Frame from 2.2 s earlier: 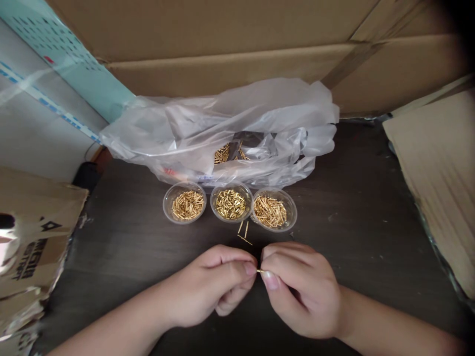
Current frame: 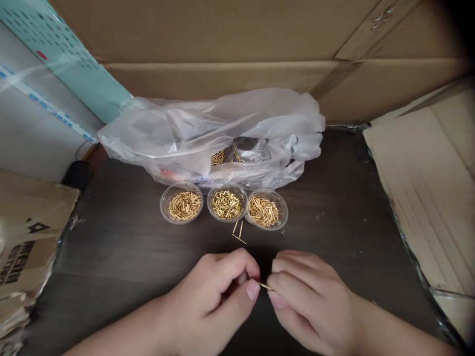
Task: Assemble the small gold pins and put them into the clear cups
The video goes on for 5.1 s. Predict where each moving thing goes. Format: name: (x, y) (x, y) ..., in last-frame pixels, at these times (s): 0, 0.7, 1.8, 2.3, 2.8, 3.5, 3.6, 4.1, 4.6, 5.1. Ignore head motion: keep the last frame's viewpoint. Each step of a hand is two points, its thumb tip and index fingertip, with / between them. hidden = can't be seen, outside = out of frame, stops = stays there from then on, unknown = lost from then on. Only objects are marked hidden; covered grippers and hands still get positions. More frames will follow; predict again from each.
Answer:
small gold pin: (265, 286) (261, 278) hidden hidden (253, 271) (256, 272) (256, 273) (253, 265) (254, 272) (259, 273)
left hand: (258, 281)/(254, 296) (251, 275)/(260, 283) (246, 257)/(251, 281) (253, 273)/(254, 277) (259, 273)/(248, 273) (266, 276)/(248, 274) (267, 279)/(249, 277) (258, 263)/(245, 269) (256, 267)/(247, 281) (254, 271)/(248, 281)
right hand: (277, 290)/(278, 305) (266, 280)/(268, 292) (161, 212)/(176, 219) (188, 192)/(185, 201) (270, 254)/(264, 256) (269, 285)/(262, 289) (266, 282)/(263, 289) (268, 272)/(263, 274) (258, 273)/(263, 284) (271, 278)/(272, 288)

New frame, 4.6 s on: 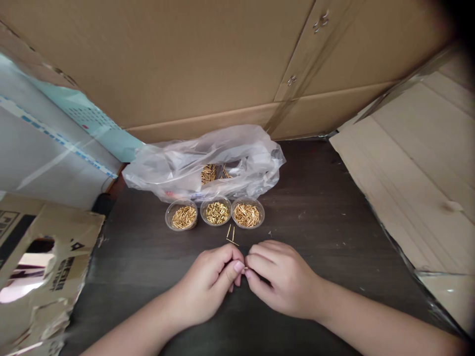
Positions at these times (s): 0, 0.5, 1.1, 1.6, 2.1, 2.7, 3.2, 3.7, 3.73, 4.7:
left hand: (243, 260)/(240, 275) (241, 262)/(239, 274) (246, 264)/(240, 276) (247, 269)/(241, 277) (248, 273)/(243, 279) (249, 273)/(242, 282) (248, 272)/(244, 283) (246, 264)/(240, 278) (245, 263)/(239, 277) (244, 258)/(237, 274)
right hand: (248, 268)/(255, 278) (256, 268)/(256, 275) (248, 271)/(251, 279) (259, 264)/(249, 264) (263, 265)/(268, 281) (257, 263)/(257, 274) (255, 263)/(255, 274) (256, 263)/(261, 274) (256, 263)/(261, 274) (255, 268)/(259, 280)

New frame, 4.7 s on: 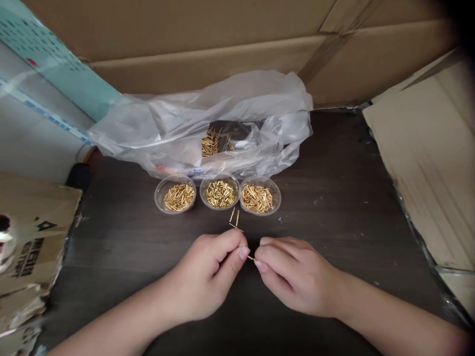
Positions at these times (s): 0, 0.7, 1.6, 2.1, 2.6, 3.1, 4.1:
left hand: (249, 249)/(239, 267) (249, 244)/(244, 267) (249, 255)/(248, 265) (242, 262)/(245, 277) (245, 265)/(242, 278) (243, 260)/(238, 274) (242, 258)/(239, 272)
right hand: (261, 260)/(263, 273) (262, 256)/(258, 271) (263, 262)/(271, 278) (266, 262)/(278, 279) (257, 258)/(261, 275) (232, 130)/(229, 131) (219, 181)/(221, 191)

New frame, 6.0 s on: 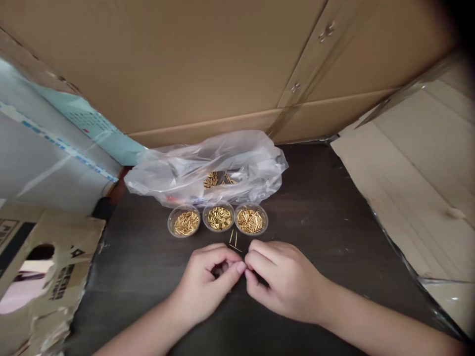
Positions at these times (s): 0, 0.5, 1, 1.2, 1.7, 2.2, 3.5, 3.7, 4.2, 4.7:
left hand: (245, 263)/(242, 277) (245, 263)/(245, 275) (249, 271)/(248, 276) (249, 272)/(250, 278) (246, 267)/(243, 290) (248, 273)/(242, 296) (248, 263)/(237, 289) (247, 265)/(239, 289) (245, 259)/(242, 288) (245, 263)/(245, 276)
right hand: (251, 268)/(254, 277) (251, 268)/(257, 277) (256, 272)/(255, 278) (261, 274)/(262, 286) (261, 278)/(274, 293) (258, 279)/(266, 294) (254, 277)/(261, 293) (252, 276)/(255, 291) (250, 271)/(257, 291) (263, 276)/(266, 289)

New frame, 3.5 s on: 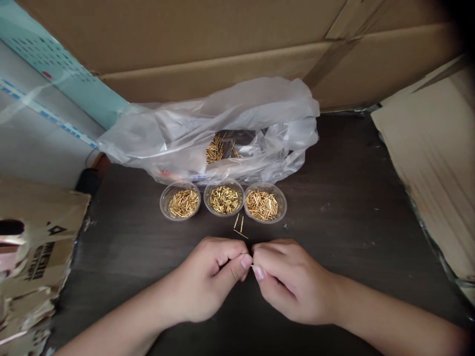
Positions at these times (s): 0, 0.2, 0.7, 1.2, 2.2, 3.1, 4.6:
left hand: (254, 255)/(240, 283) (253, 256)/(241, 283) (252, 250)/(245, 282) (250, 252)/(248, 266) (183, 259)/(177, 268) (205, 247)/(212, 250) (246, 253)/(245, 271)
right hand: (261, 269)/(268, 288) (258, 268)/(261, 285) (257, 265)/(265, 287) (268, 264)/(270, 278) (259, 256)/(275, 270) (249, 265)/(259, 276) (263, 261)/(279, 283)

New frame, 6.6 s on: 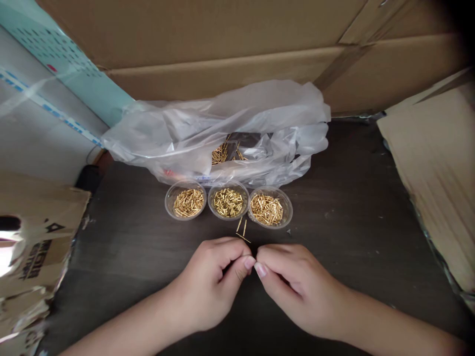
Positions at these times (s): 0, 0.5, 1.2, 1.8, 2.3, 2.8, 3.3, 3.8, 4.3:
small gold pin: (256, 262) (254, 263) (254, 263) (255, 265) (258, 269) (261, 274) (265, 278) (256, 268) (255, 265)
left hand: (255, 257)/(246, 279) (252, 249)/(247, 276) (253, 250)/(246, 279) (251, 249)/(253, 279) (251, 260)/(259, 269) (244, 255)/(256, 270) (257, 276)/(259, 289) (252, 262)/(243, 284) (249, 258)/(250, 270)
right hand: (258, 265)/(283, 284) (258, 264)/(270, 285) (260, 266)/(269, 288) (262, 269)/(271, 291) (290, 285)/(298, 304) (291, 287)/(296, 306) (270, 281)/(286, 299) (259, 271)/(269, 287) (258, 269)/(274, 289)

